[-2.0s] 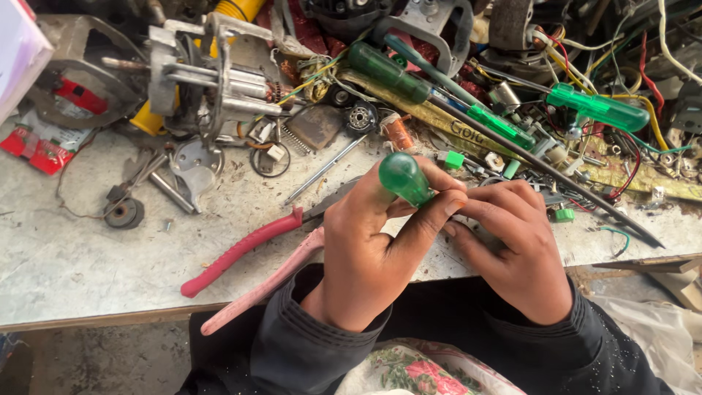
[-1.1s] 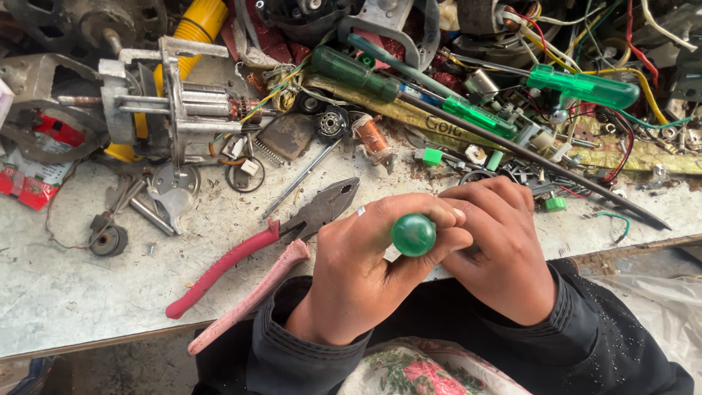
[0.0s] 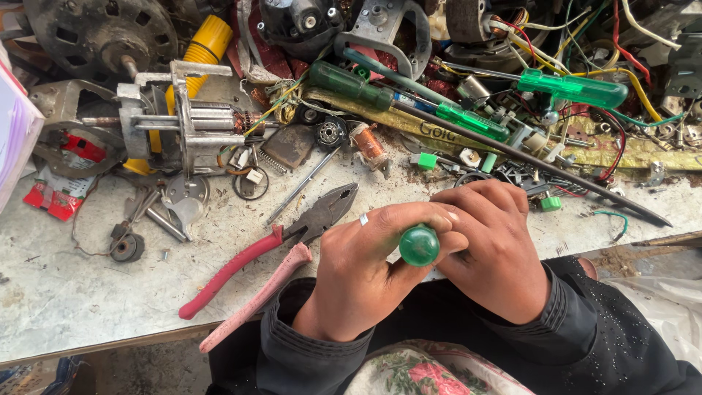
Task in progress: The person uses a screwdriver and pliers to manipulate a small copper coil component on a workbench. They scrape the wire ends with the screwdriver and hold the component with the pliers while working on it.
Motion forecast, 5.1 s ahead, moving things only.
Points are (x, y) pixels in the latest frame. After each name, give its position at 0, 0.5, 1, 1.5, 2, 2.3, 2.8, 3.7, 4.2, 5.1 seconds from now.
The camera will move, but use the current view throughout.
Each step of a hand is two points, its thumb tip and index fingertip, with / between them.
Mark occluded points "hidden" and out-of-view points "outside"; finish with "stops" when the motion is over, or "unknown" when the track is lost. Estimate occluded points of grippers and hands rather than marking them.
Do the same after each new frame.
small green screwdriver with yellow collar: (419, 245) (439, 244) (458, 231) (456, 222) (417, 224) (332, 223) (340, 218) (379, 218) (388, 214) (426, 235)
left hand: (459, 247)/(440, 215) (452, 252)/(454, 214) (471, 244)/(477, 202) (476, 246)/(461, 202) (444, 241)/(424, 206) (378, 221)/(363, 197) (384, 216)/(369, 196) (426, 240)/(408, 215) (432, 241)/(413, 206) (455, 265)/(438, 231)
right hand: (423, 247)/(429, 214) (431, 243)/(431, 210) (432, 244)/(433, 206) (486, 169)/(482, 151) (484, 169)/(491, 150) (400, 202)/(386, 177) (409, 259)/(401, 230) (415, 265)/(424, 219) (417, 266)/(424, 235) (421, 264)/(424, 242)

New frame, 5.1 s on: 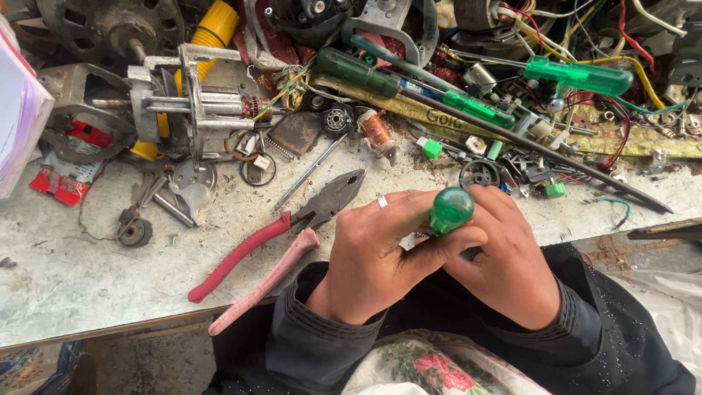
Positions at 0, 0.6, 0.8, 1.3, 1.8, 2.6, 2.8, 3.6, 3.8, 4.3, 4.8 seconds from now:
small green screwdriver with yellow collar: (446, 214) (451, 220) (453, 220) (466, 236) (466, 237) (475, 236) (476, 235) (473, 229) (474, 228) (470, 218) (474, 221)
left hand: (475, 243)/(459, 210) (478, 247)/(465, 208) (478, 248)/(466, 210) (475, 253)/(476, 210) (474, 253)/(477, 210) (476, 248)/(480, 205) (480, 251)/(484, 210) (475, 250)/(482, 209) (480, 253)/(483, 211) (479, 250)/(481, 208) (475, 258)/(478, 217)
right hand: (437, 247)/(441, 225) (438, 249)/(444, 221) (435, 252)/(439, 224) (432, 252)/(438, 217) (432, 251)/(438, 218) (430, 251)/(438, 217) (432, 251)/(440, 216) (438, 242)/(447, 211) (442, 238)/(448, 209) (446, 242)/(450, 211) (525, 149)/(528, 131)

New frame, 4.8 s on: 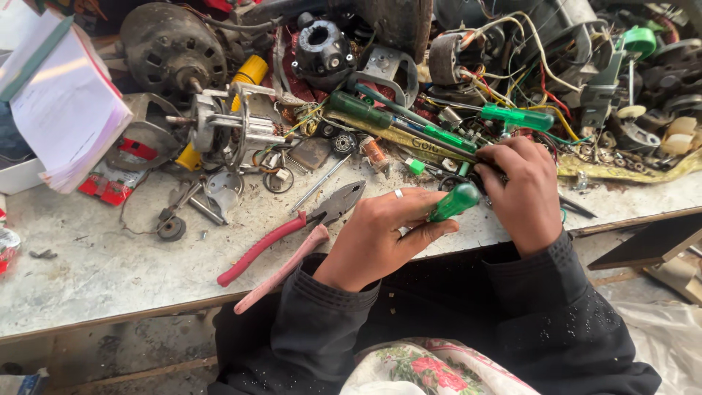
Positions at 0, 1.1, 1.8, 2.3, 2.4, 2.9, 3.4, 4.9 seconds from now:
small green screwdriver with yellow collar: (449, 205) (447, 205) (447, 200) (375, 166) (372, 166) (381, 172) (450, 151) (438, 227)
long screwdriver with dark green handle: (458, 151) (679, 213) (645, 202) (539, 201) (513, 194) (467, 168) stops
small copper coil component: hidden hidden hidden hidden hidden hidden (397, 193) (374, 182)
left hand: (451, 231)/(452, 202) (451, 231)/(452, 204) (450, 226)/(446, 201) (403, 180)/(403, 166) (400, 179)/(397, 166) (407, 180)/(400, 156) (403, 201)/(386, 175) (376, 192)/(361, 158)
right hand: (481, 167)/(482, 154) (683, 299)/(690, 289) (669, 317)/(671, 288) (585, 265)/(575, 220) (535, 230)/(528, 199) (443, 196)/(445, 167) (466, 167)/(464, 148) (439, 240)/(411, 195)

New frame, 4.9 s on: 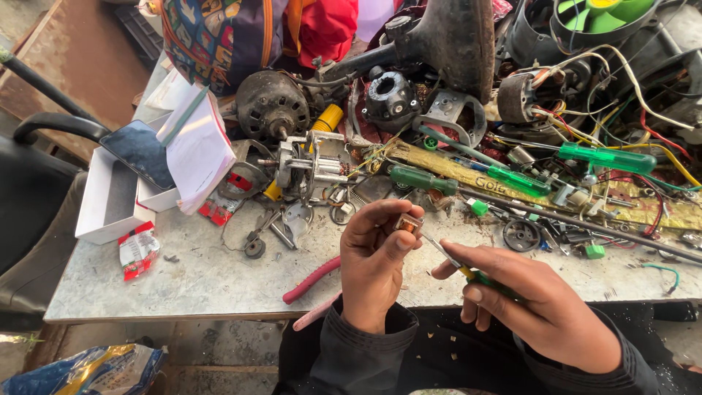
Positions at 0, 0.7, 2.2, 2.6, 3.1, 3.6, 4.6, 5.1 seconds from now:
small green screwdriver with yellow collar: (472, 275) (436, 261) (429, 253) (457, 290) (477, 288) (478, 280) (453, 243) (507, 273)
small copper coil component: (408, 226) (398, 244) (400, 240) (401, 250) (397, 246) (416, 239) (419, 223) (421, 224)
left hand: (408, 236)/(399, 204) (401, 256)/(395, 225) (400, 252)/(395, 222) (397, 267)/(401, 230) (391, 259)/(393, 222) (410, 253)/(409, 220) (416, 233)/(412, 206) (412, 233)/(414, 200)
right hand: (472, 289)/(445, 241) (458, 296)/(438, 254) (452, 282)/(437, 250) (463, 307)/(433, 268) (473, 308)/(447, 262) (476, 299)/(455, 254) (479, 278)/(460, 241) (498, 289)/(480, 240)

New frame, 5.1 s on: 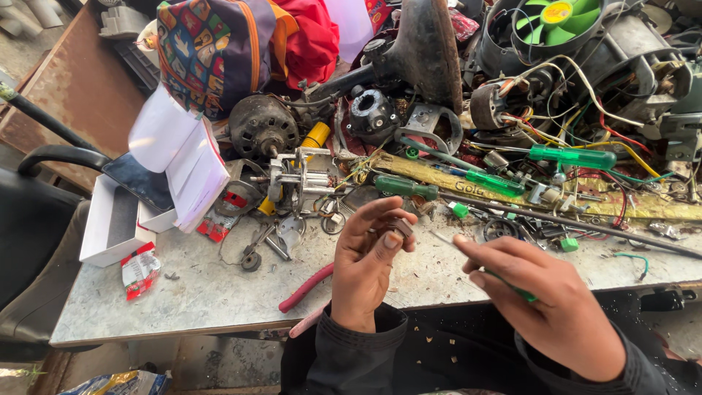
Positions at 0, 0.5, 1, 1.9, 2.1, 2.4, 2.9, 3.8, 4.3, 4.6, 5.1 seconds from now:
small green screwdriver with yellow collar: (483, 268) (454, 264) (457, 277) (470, 278) (470, 278) (467, 277) (433, 252) (430, 237) (429, 227) (475, 263) (468, 261)
small copper coil component: (401, 227) (409, 232) (410, 244) (407, 245) (406, 245) (408, 251) (410, 243) (405, 229) (414, 214) (411, 223) (419, 231)
left hand: (393, 236)/(393, 204) (402, 243)/(401, 217) (408, 258)/(401, 230) (405, 262)/(395, 234) (404, 262)/(394, 234) (406, 266)/(395, 240) (411, 258)/(399, 237) (404, 239)/(393, 221) (417, 228)/(405, 202) (412, 237)/(402, 208) (417, 245)/(408, 220)
right hand: (477, 284)/(455, 238) (472, 286)/(445, 244) (466, 298)/(436, 256) (468, 296)/(442, 255) (470, 296)/(443, 255) (471, 296)/(443, 257) (479, 291)/(441, 253) (467, 258)/(439, 231) (455, 258)/(436, 222) (462, 271)/(447, 229) (465, 273)/(446, 237)

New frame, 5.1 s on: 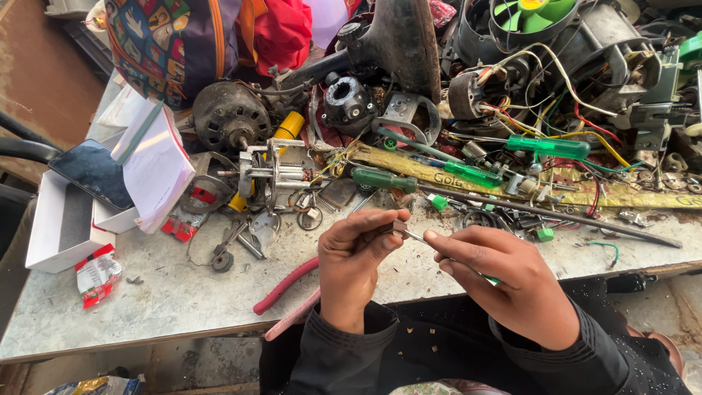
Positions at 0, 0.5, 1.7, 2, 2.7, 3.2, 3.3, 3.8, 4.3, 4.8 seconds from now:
small green screwdriver with yellow collar: (450, 257) (418, 237) (407, 244) (402, 236) (441, 237) (453, 249) (457, 246) (447, 248) (427, 253) (410, 238)
small copper coil component: (399, 227) (398, 226) (380, 225) (375, 225) (372, 207) (409, 236) (415, 237) (382, 221) (373, 219) (372, 225)
left hand: (398, 241)/(388, 216) (395, 239)/(387, 216) (351, 248)/(343, 229) (376, 231)/(365, 216) (359, 214)/(371, 183) (405, 239)/(411, 215) (410, 247)/(417, 216) (373, 233)/(376, 198) (363, 229)/(367, 205) (385, 240)/(372, 210)
right hand: (447, 269)/(428, 233) (455, 265)/(429, 233) (455, 290)/(422, 241) (445, 276)/(411, 231) (438, 257)/(423, 213) (425, 264)/(431, 228) (426, 261)/(434, 230) (438, 263)/(425, 212) (430, 277)/(407, 227) (437, 276)/(411, 228)

